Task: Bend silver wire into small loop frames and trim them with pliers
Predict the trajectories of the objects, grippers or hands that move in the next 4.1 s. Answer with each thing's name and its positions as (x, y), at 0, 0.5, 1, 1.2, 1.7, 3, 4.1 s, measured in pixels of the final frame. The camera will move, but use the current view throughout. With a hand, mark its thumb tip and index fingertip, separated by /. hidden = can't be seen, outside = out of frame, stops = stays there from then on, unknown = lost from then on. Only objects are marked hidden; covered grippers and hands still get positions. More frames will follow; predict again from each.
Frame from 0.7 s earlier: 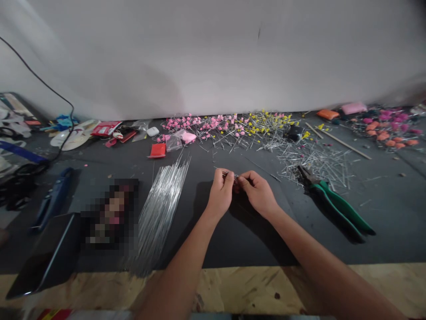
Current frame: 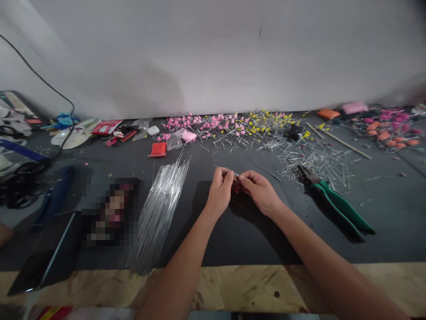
left hand: (232, 172)/(232, 175) (232, 171)/(233, 174) (228, 169)/(231, 169) (225, 169)/(230, 169) (224, 168)/(230, 168) (228, 172)/(235, 174) (222, 168)/(228, 169)

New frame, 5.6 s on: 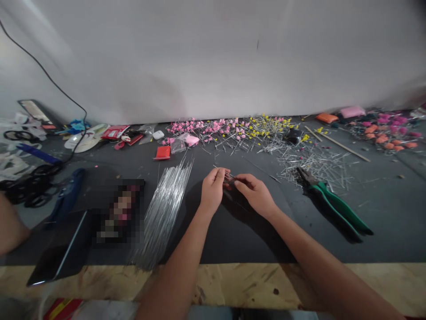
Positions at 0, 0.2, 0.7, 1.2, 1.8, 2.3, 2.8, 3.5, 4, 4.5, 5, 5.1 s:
left hand: (224, 170)/(230, 173) (227, 172)/(233, 174) (227, 171)/(232, 175) (228, 172)/(234, 174) (230, 173)/(236, 179) (228, 172)/(234, 176) (229, 172)/(235, 175) (229, 172)/(235, 175) (229, 171)/(235, 173) (227, 171)/(230, 173) (231, 173)/(233, 175) (231, 173)/(234, 175)
right hand: (237, 183)/(234, 181) (236, 182)/(234, 181) (237, 182)/(236, 185) (238, 181)/(237, 182) (240, 191)/(242, 192) (239, 184)/(241, 181) (240, 180)/(239, 179) (241, 181)/(240, 182) (242, 179)/(240, 177) (243, 178)/(241, 179) (248, 175)/(245, 174) (249, 174)/(244, 175)

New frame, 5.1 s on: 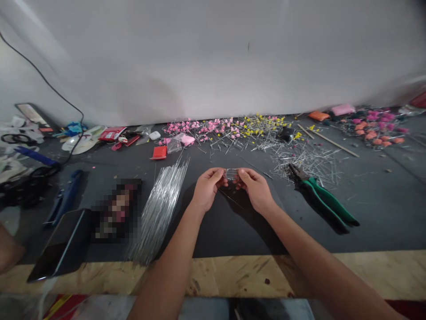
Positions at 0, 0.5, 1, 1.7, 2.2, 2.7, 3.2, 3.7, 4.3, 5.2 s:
left hand: (223, 171)/(226, 173) (224, 170)/(225, 172) (223, 171)/(228, 172) (228, 171)/(227, 171) (236, 183)/(238, 184) (236, 185)/(239, 184) (240, 185)/(238, 182) (242, 188)/(241, 184) (242, 185)/(239, 182) (241, 186)/(238, 178)
right hand: (241, 171)/(236, 172) (240, 172)/(235, 173) (243, 170)/(237, 173) (237, 177)/(233, 175) (239, 177)/(235, 173) (238, 179)/(235, 178) (243, 174)/(240, 172) (238, 181)/(234, 175) (239, 176)/(236, 173) (298, 183)/(305, 174)

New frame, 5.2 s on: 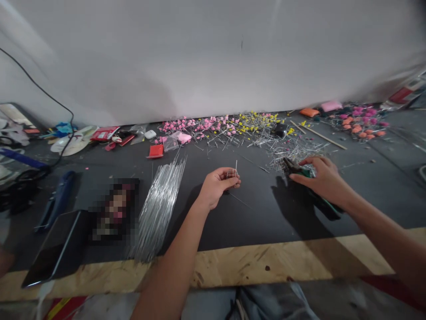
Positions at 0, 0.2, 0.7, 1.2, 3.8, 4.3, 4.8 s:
small silver wire frame: (234, 173) (235, 174) (235, 175) (243, 185) stops
green-handled pliers: (314, 187) (315, 186) (315, 185) (300, 190) (280, 197) (294, 185) (308, 172)
left hand: (239, 180)/(236, 172) (239, 180)/(236, 173) (241, 181)/(238, 174) (249, 192)/(246, 184) (253, 198)/(253, 189) (252, 197)/(251, 188) (252, 196)/(249, 187)
right hand: (292, 175)/(299, 166) (298, 184)/(305, 175) (306, 191)/(311, 186) (301, 198)/(291, 191) (285, 207)/(276, 206) unknown

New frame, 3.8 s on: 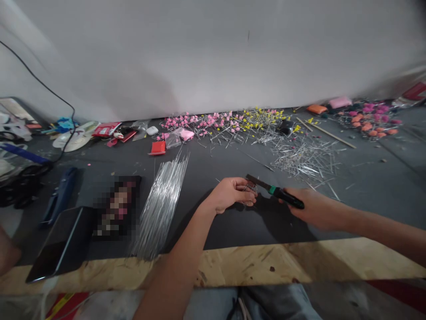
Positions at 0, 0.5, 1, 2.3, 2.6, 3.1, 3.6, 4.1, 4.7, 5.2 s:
green-handled pliers: (286, 196) (301, 184) (317, 171) (292, 193) (290, 195) (288, 196) (286, 195) (285, 195) (284, 196) (297, 182)

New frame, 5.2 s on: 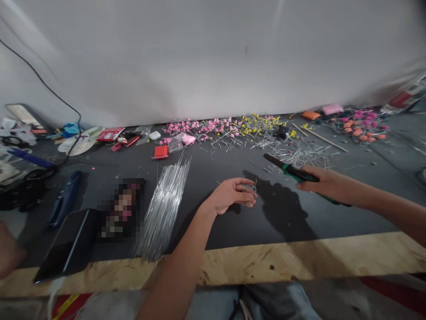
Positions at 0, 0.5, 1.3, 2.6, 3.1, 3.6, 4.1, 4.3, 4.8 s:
small silver wire frame: (251, 188) (250, 187) (246, 184) (238, 176) (238, 177) (243, 182) (242, 180) (242, 180) (246, 184)
green-handled pliers: (294, 184) (304, 173) stops
left hand: (256, 198)/(254, 186) (254, 196)/(252, 185) (250, 195)/(249, 185) (242, 182)/(239, 176) (243, 184)/(241, 177) (246, 188)/(244, 178) (247, 187)/(244, 178) (246, 186)/(243, 177) (249, 191)/(246, 181)

